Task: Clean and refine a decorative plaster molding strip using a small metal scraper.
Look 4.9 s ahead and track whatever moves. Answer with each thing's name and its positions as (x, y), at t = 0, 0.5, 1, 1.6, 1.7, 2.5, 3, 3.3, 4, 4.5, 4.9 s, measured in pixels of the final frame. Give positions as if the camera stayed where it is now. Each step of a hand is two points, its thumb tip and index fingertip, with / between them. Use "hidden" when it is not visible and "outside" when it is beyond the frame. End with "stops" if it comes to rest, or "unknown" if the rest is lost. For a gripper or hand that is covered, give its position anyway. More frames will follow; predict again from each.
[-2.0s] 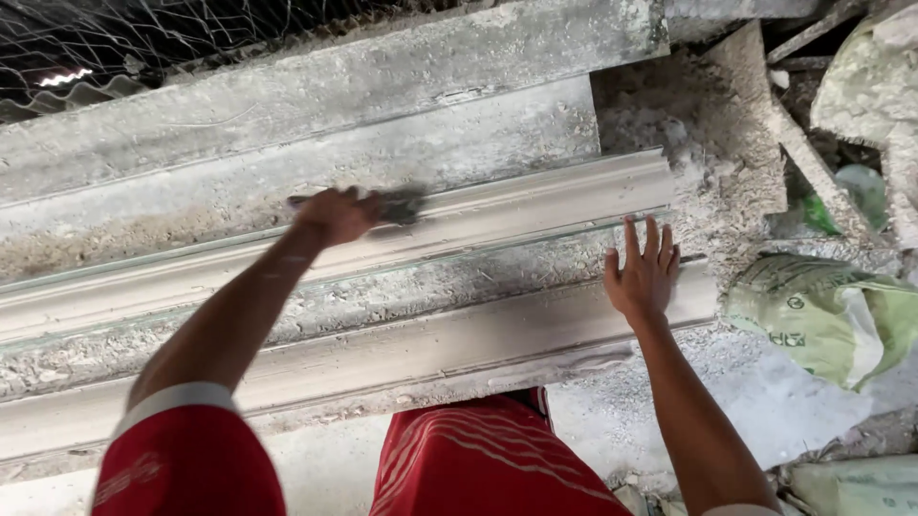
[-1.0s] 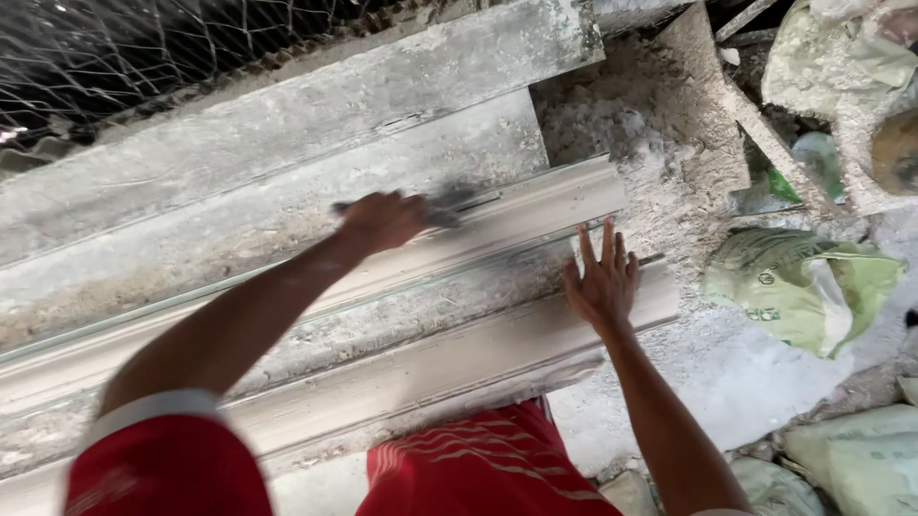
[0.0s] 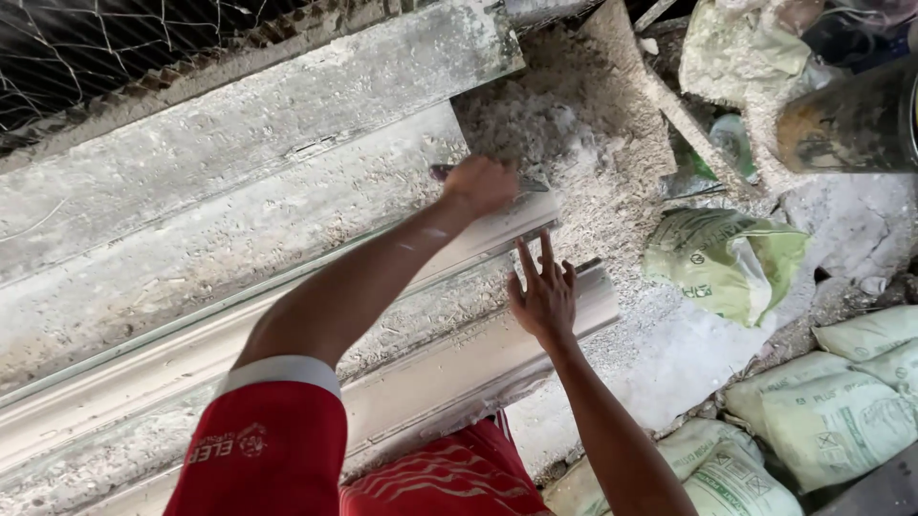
small metal scraper with dark handle: (495, 179) (543, 176) (315, 337) outside outside outside outside outside outside outside outside
left hand: (495, 178)/(496, 159) (544, 173)/(538, 156) (325, 354)/(320, 345) outside outside outside outside outside outside outside outside
right hand: (515, 273)/(523, 236) (519, 275)/(525, 238) (506, 269)/(513, 233) (460, 385)/(471, 364) (367, 434)/(373, 413) outside outside outside outside outside outside

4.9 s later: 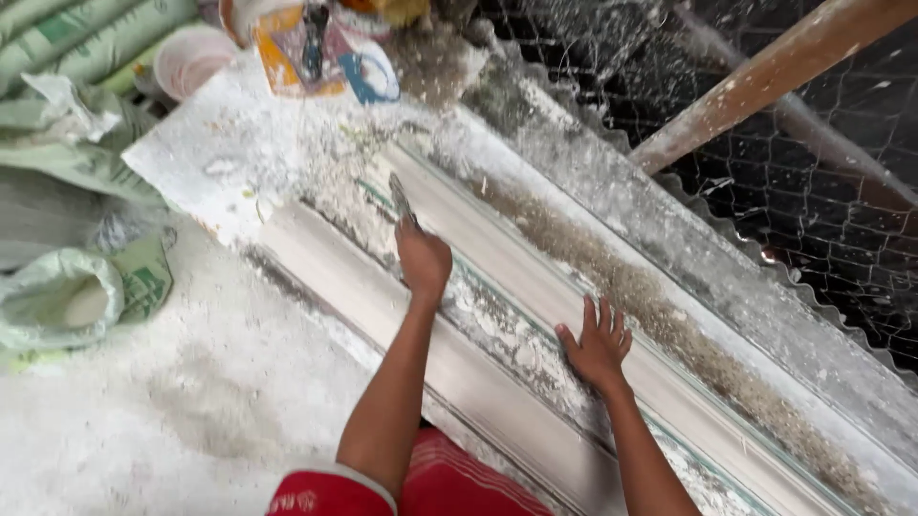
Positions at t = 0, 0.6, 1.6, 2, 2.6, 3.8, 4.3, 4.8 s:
small metal scraper with dark handle: (404, 209) (393, 203) (382, 217) (367, 185) (344, 192) (417, 261) (453, 289) (498, 315)
left hand: (419, 226)/(399, 204) (409, 223)/(393, 199) (351, 236)/(367, 227) (334, 196)/(351, 194) (307, 202)/(328, 200) (391, 269)/(413, 271) (423, 297)/(444, 298) (469, 319)/(487, 323)
right hand: (558, 323)/(588, 293) (559, 321)/(588, 291) (572, 347)/(608, 331) (536, 376)/(562, 362) (540, 373)/(572, 359) (539, 371)/(570, 360) (533, 379)/(567, 374) (540, 396)/(563, 386)

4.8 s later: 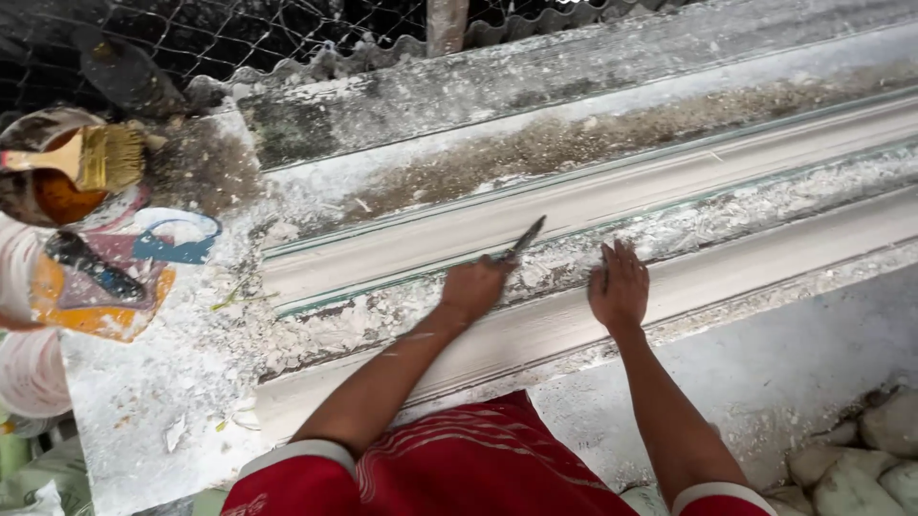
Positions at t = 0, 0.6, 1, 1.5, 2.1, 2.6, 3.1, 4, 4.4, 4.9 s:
small metal scraper with dark handle: (516, 248) (549, 237) (640, 210) (698, 165) (782, 134) (917, 120) outside outside outside outside
left hand: (500, 273)/(515, 261) (536, 263)/(547, 254) (616, 243)/(625, 231) (680, 194)/(689, 181) (777, 158)/(777, 149) (908, 142)/(901, 141) outside outside outside outside
right hand: (599, 267)/(606, 244) (608, 267)/(609, 248) (612, 267)/(621, 247) (681, 251)/(675, 233) outside outside outside outside outside outside

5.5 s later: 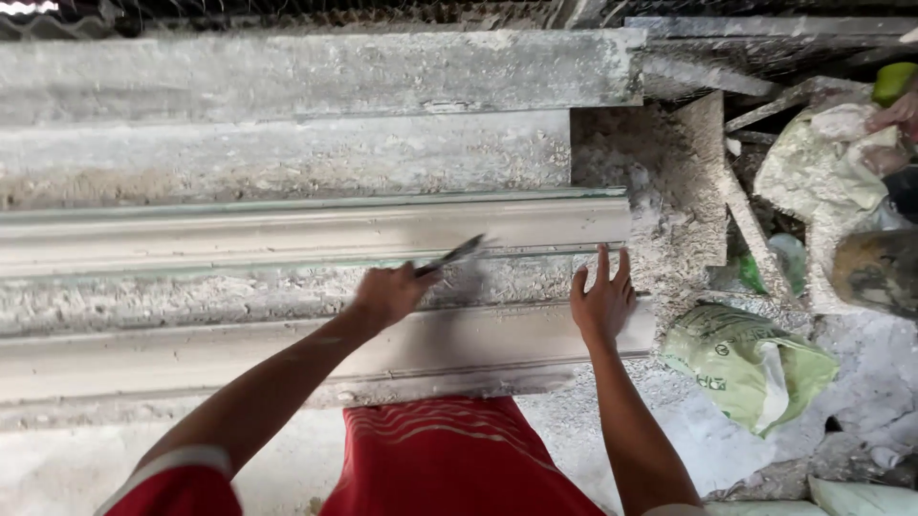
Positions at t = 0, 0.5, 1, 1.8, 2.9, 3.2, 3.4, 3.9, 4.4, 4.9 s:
small metal scraper with dark handle: (445, 259) (499, 254) (545, 245) (565, 242) (397, 361) (283, 440) outside outside outside outside
left hand: (426, 284)/(444, 270) (484, 277)/(499, 266) (534, 271)/(545, 257) (548, 272)/(560, 257) (390, 386)/(379, 351) (289, 462)/(269, 434) outside outside outside outside
right hand: (583, 270)/(603, 244) (585, 266)/(608, 238) (586, 263)/(612, 237) (578, 267)/(581, 273) (573, 262)/(585, 266) (540, 327)/(549, 334) (388, 396)/(391, 389) outside outside outside

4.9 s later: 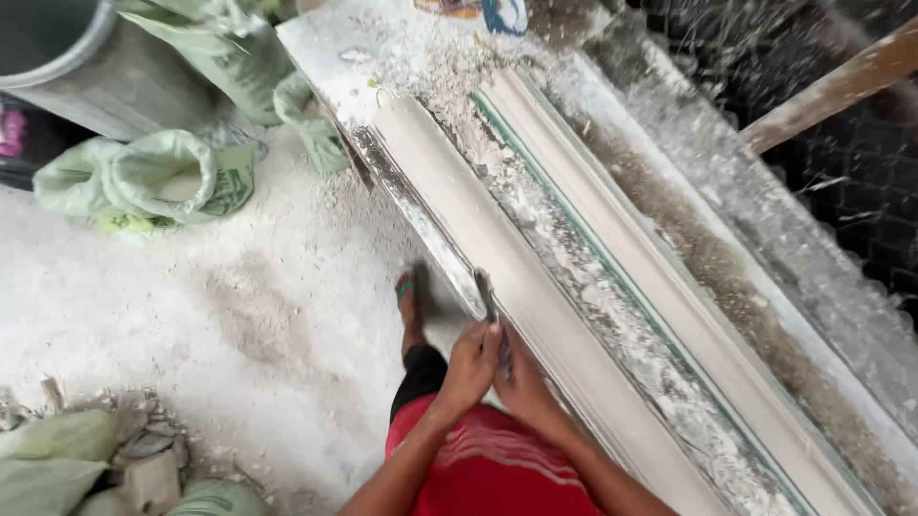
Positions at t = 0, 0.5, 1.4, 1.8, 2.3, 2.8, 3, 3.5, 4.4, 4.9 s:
small metal scraper with dark handle: (491, 312) (451, 200) (465, 213) (448, 184) (425, 153) (334, 126) (330, 131) (343, 158) (359, 154) (369, 156)
left hand: (493, 325)/(495, 335) (431, 190)/(439, 158) (449, 214)/(452, 202) (426, 183)/(432, 166) (414, 157)/(411, 156) (334, 142)/(342, 135) (318, 138)/(318, 140) (329, 171)/(332, 166) (341, 166)/(346, 162) (367, 162)/(368, 164)
right hand: (487, 368)/(505, 317) (459, 217)/(465, 197) (474, 236)/(475, 213) (450, 199)/(450, 184) (416, 178)/(436, 165) (431, 221)/(449, 193) (426, 201)/(438, 183) (364, 142)/(379, 154) (399, 135)/(413, 139) (388, 137)/(402, 136)

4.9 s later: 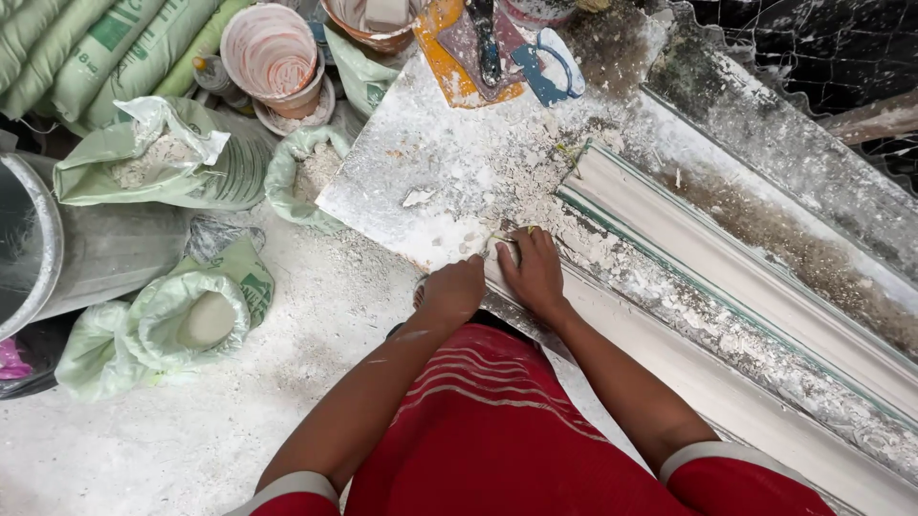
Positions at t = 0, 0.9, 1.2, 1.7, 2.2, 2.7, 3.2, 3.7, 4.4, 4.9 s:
left hand: (474, 273)/(470, 272) (479, 285)/(478, 281) (456, 305)/(465, 275) (474, 283)/(472, 277) (455, 290)/(452, 276) (463, 290)/(466, 276) (466, 287)/(467, 276) (477, 281)/(476, 275) (460, 294)/(452, 281) (459, 263)/(467, 251)
right hand: (501, 247)/(511, 238) (511, 249)/(508, 244) (512, 248)/(512, 244) (506, 251)/(508, 244) (503, 254)/(504, 248) (503, 250)/(504, 244) (507, 248)/(509, 241) (506, 252)/(507, 244) (498, 264)/(510, 271) (503, 263)/(518, 281)

